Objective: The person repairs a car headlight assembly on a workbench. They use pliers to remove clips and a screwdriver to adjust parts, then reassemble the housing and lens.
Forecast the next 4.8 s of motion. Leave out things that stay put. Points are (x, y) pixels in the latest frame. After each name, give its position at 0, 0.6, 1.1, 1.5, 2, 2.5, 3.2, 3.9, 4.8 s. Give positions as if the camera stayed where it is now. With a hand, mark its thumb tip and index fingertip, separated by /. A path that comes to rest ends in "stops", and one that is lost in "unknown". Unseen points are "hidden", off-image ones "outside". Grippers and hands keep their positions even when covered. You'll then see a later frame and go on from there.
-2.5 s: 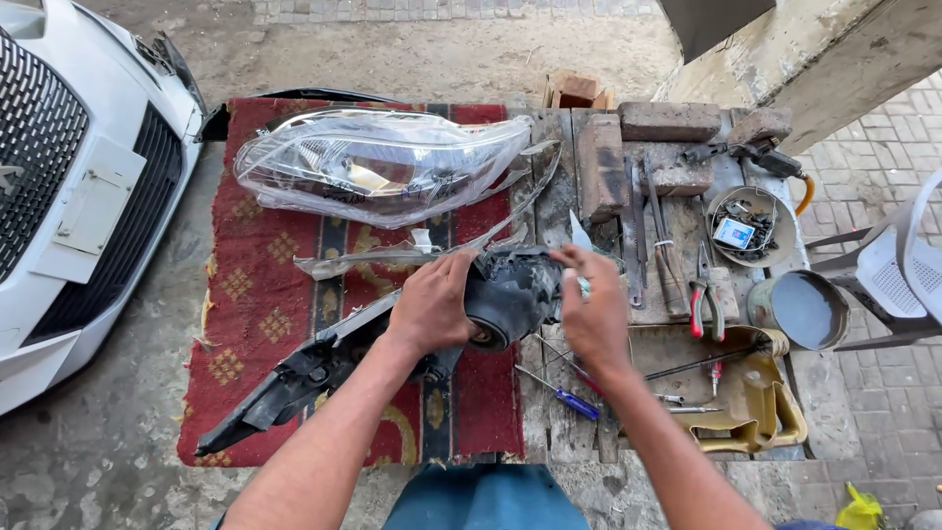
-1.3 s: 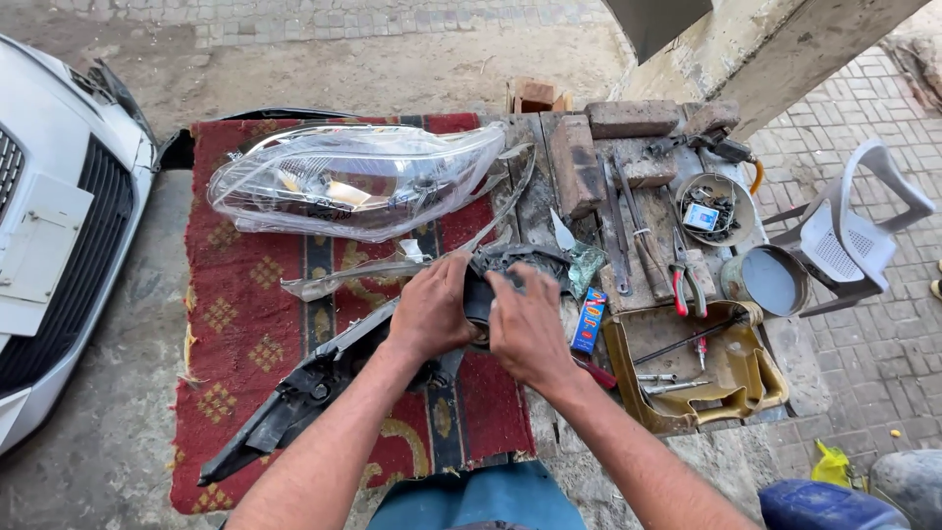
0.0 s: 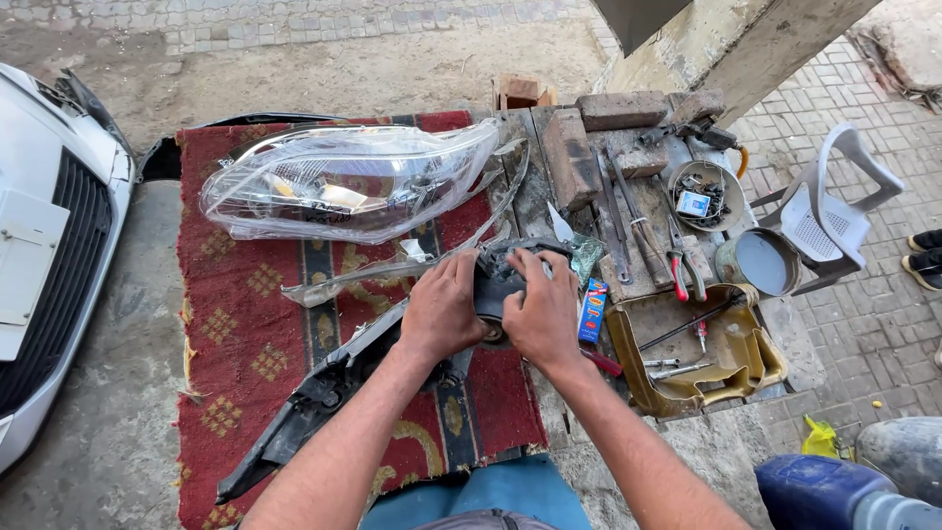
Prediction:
right hand: (520, 294)/(515, 251) (512, 313)/(496, 279) (525, 305)/(507, 277) (513, 324)/(494, 277) (522, 305)/(505, 275) (511, 308)/(504, 272) (511, 307)/(502, 270) (522, 301)/(510, 268) (522, 312)/(499, 273)

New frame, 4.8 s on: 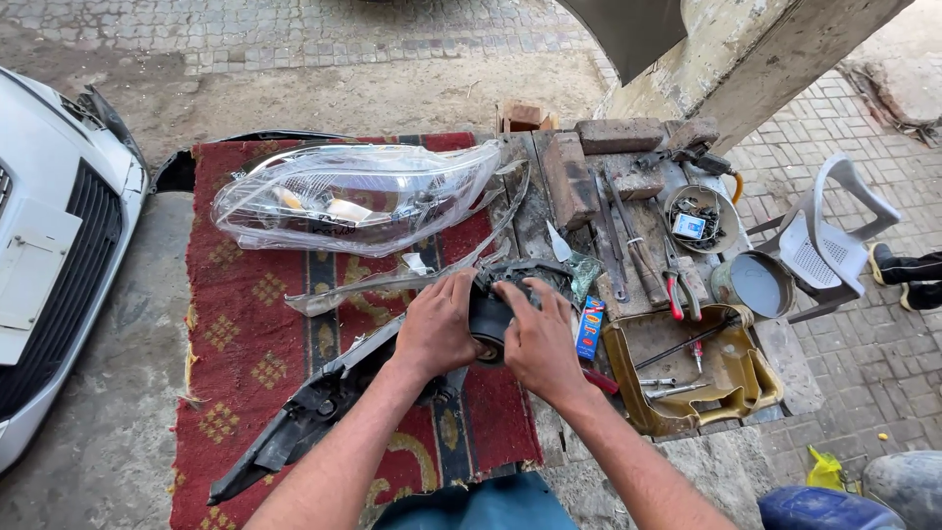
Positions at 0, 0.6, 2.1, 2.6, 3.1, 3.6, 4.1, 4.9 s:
right hand: (519, 324)/(497, 285) (494, 325)/(495, 281) (517, 324)/(509, 278) (549, 294)/(550, 266) (512, 306)/(517, 285) (540, 299)/(541, 278) (493, 321)/(513, 287) (508, 319)/(519, 286)

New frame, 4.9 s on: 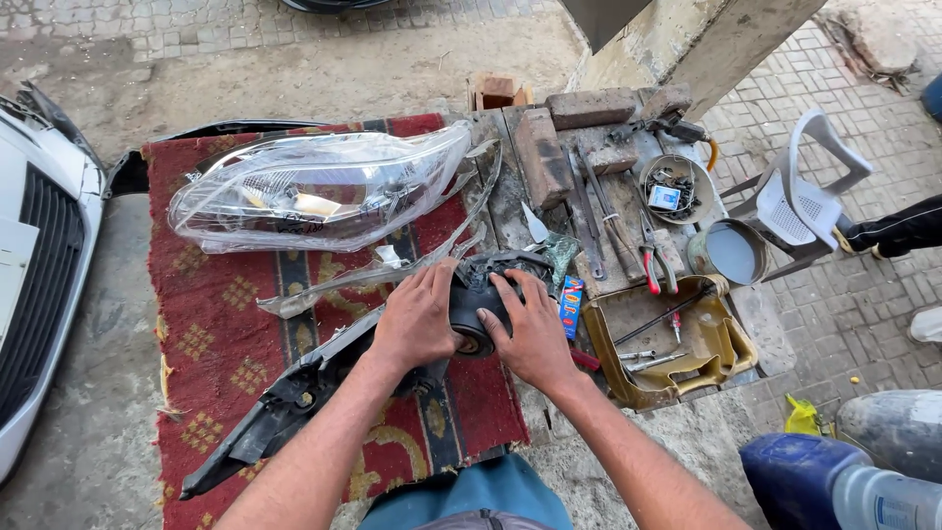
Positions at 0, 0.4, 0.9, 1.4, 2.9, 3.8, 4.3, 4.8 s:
right hand: (482, 312)/(491, 277) (479, 317)/(490, 281) (481, 316)/(490, 282) (482, 318)/(491, 282) (487, 323)/(494, 287) (525, 317)/(543, 264) (524, 339)/(519, 277) (529, 333)/(511, 270)

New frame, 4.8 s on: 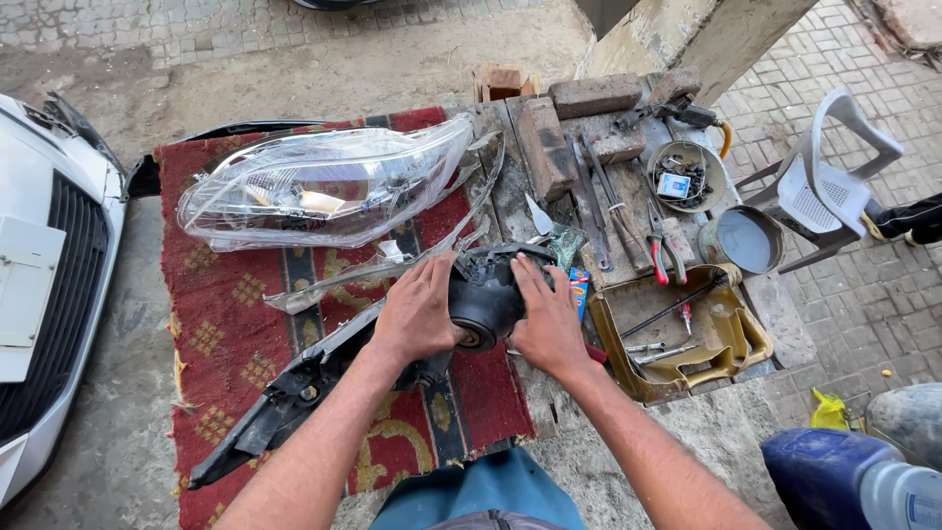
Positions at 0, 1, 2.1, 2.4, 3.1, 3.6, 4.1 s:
right hand: (531, 327)/(512, 263) (497, 292)/(500, 270) (471, 303)/(501, 253) (497, 287)/(523, 256) (492, 284)/(505, 254) (488, 302)/(497, 261) (479, 294)/(497, 260)

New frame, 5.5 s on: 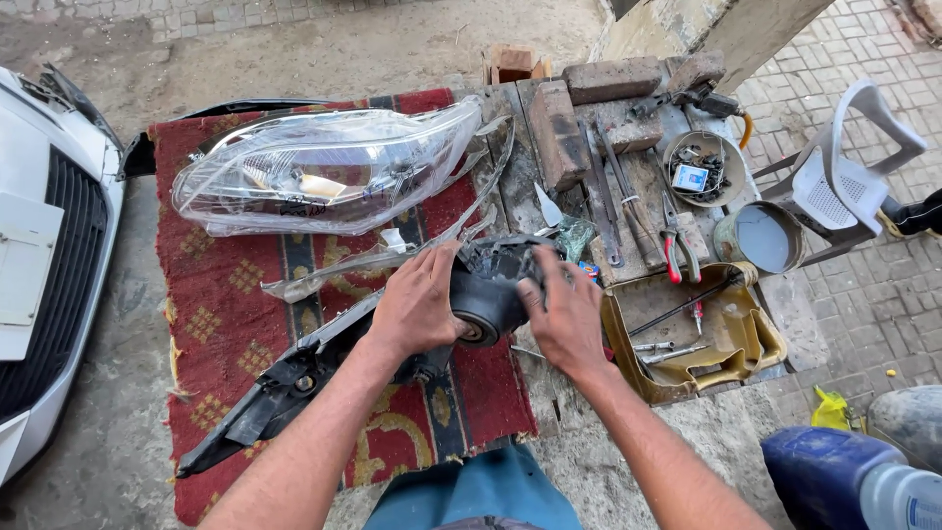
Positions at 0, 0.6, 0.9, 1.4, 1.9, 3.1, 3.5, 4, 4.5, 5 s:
black headlight housing with chrome reflectors: (386, 333) (387, 332) (389, 336) (380, 338) (381, 325) (385, 319) (387, 318) (411, 296) (539, 175) (527, 180)
left hand: (471, 329)/(458, 247) (468, 330)/(458, 247) (468, 332)/(460, 250) (463, 336)/(451, 252) (459, 323)/(452, 237) (449, 321)/(449, 231) (450, 323)/(451, 234) (432, 293)/(434, 200) (504, 219)/(457, 88) (459, 247)/(430, 88)
right hand: (518, 283)/(536, 250) (542, 295)/(565, 269) (524, 280)/(542, 255) (565, 301)/(583, 275) (559, 299)/(571, 280) (546, 298)/(534, 240) (541, 297)/(561, 243) (566, 262)/(575, 241) (580, 265)/(525, 322) (565, 261)/(529, 286)

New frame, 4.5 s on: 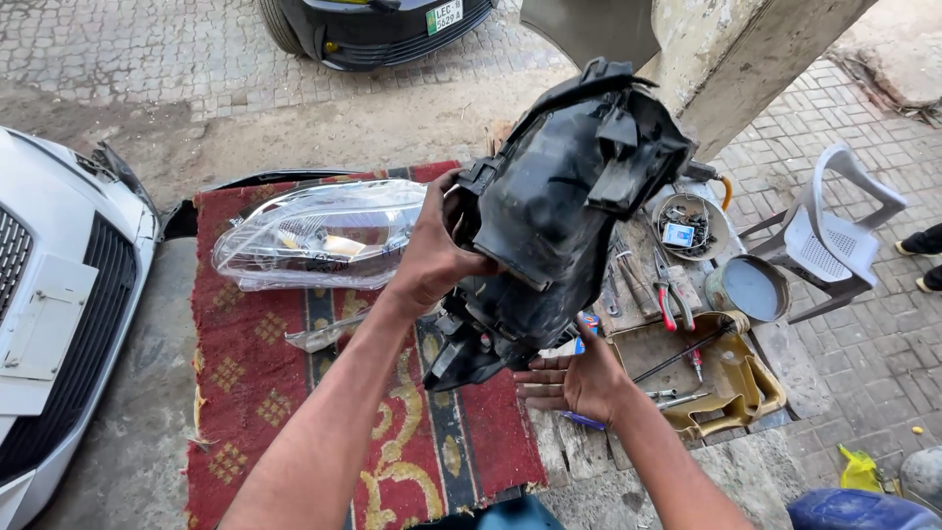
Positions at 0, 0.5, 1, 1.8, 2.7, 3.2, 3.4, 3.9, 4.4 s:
black headlight housing with chrome reflectors: (537, 236) (528, 239) (436, 240) (468, 320) (441, 373) stops
left hand: (509, 271)/(469, 168) (472, 295)/(448, 169) (421, 282)/(407, 231) (358, 296)/(370, 312) (397, 343)/(399, 342) (402, 343)/(402, 344) (404, 350)/(402, 352) (399, 340)/(405, 332) (373, 358)/(366, 343)
right hand: (579, 314)/(530, 368) (565, 310)/(533, 334) (586, 287)/(589, 279) (570, 350)/(579, 322) (520, 380)/(521, 340) (558, 322)/(526, 333) (570, 323)/(528, 335) (553, 331)/(534, 333) (523, 366)/(533, 347)

